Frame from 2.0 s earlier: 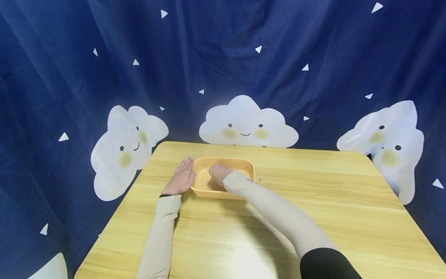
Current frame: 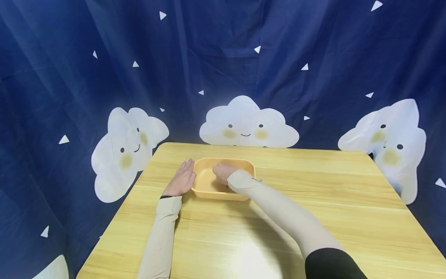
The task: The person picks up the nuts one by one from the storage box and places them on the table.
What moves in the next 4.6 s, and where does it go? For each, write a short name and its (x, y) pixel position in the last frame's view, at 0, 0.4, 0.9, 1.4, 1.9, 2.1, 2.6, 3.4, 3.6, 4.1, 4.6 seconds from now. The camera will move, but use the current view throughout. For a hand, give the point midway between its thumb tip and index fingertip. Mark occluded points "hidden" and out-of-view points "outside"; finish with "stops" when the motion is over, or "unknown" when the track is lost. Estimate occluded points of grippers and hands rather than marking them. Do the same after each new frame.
right hand: (220, 180) (222, 177) (228, 176) (232, 174) (238, 172) (241, 171) (250, 169) (262, 176) (264, 177) (269, 180) (271, 179)

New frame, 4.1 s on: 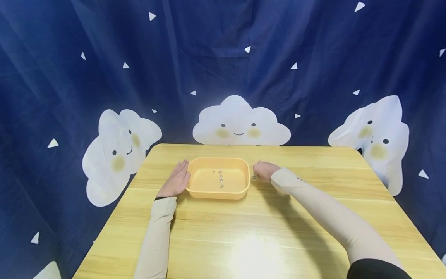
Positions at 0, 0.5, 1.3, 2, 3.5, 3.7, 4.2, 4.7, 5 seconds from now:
right hand: (262, 178) (264, 177) (263, 178) (262, 179) (261, 178) (261, 178) (264, 176) (267, 166) (262, 163)

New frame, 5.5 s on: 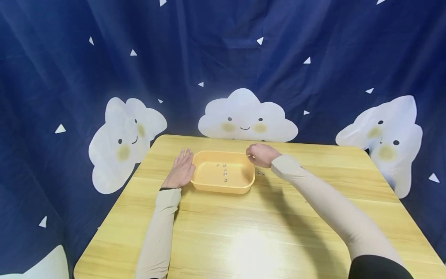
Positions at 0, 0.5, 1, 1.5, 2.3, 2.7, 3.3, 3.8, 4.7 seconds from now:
right hand: (251, 160) (239, 165) (232, 166) (224, 167) (216, 170) (215, 171) (217, 171) (216, 173) (215, 174)

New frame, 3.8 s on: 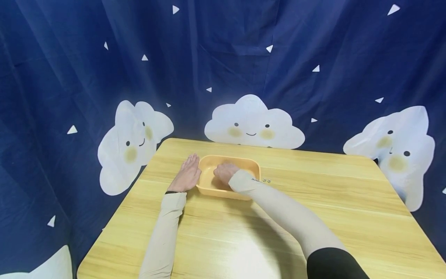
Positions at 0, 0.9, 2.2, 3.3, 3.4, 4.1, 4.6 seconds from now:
right hand: (221, 177) (220, 179) (224, 180) (233, 179) (233, 179) (238, 177) (246, 176)

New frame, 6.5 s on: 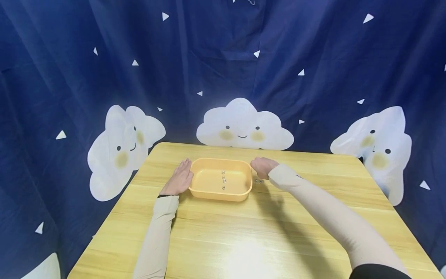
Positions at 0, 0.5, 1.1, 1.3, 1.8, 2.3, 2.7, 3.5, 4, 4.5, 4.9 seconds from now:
right hand: (259, 174) (265, 179) (270, 182) (270, 182) (272, 182) (268, 184) (267, 184) (267, 184) (267, 184) (268, 170) (260, 166)

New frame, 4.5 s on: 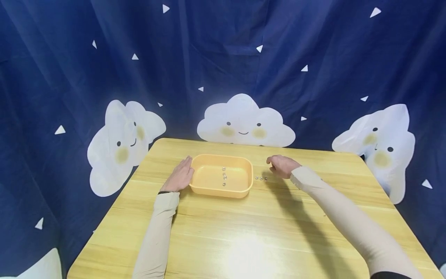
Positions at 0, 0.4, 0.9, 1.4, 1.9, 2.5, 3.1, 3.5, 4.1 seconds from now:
right hand: (269, 167) (262, 163) (246, 168) (235, 171) (227, 174) (224, 178) (218, 180) (212, 180) (209, 182)

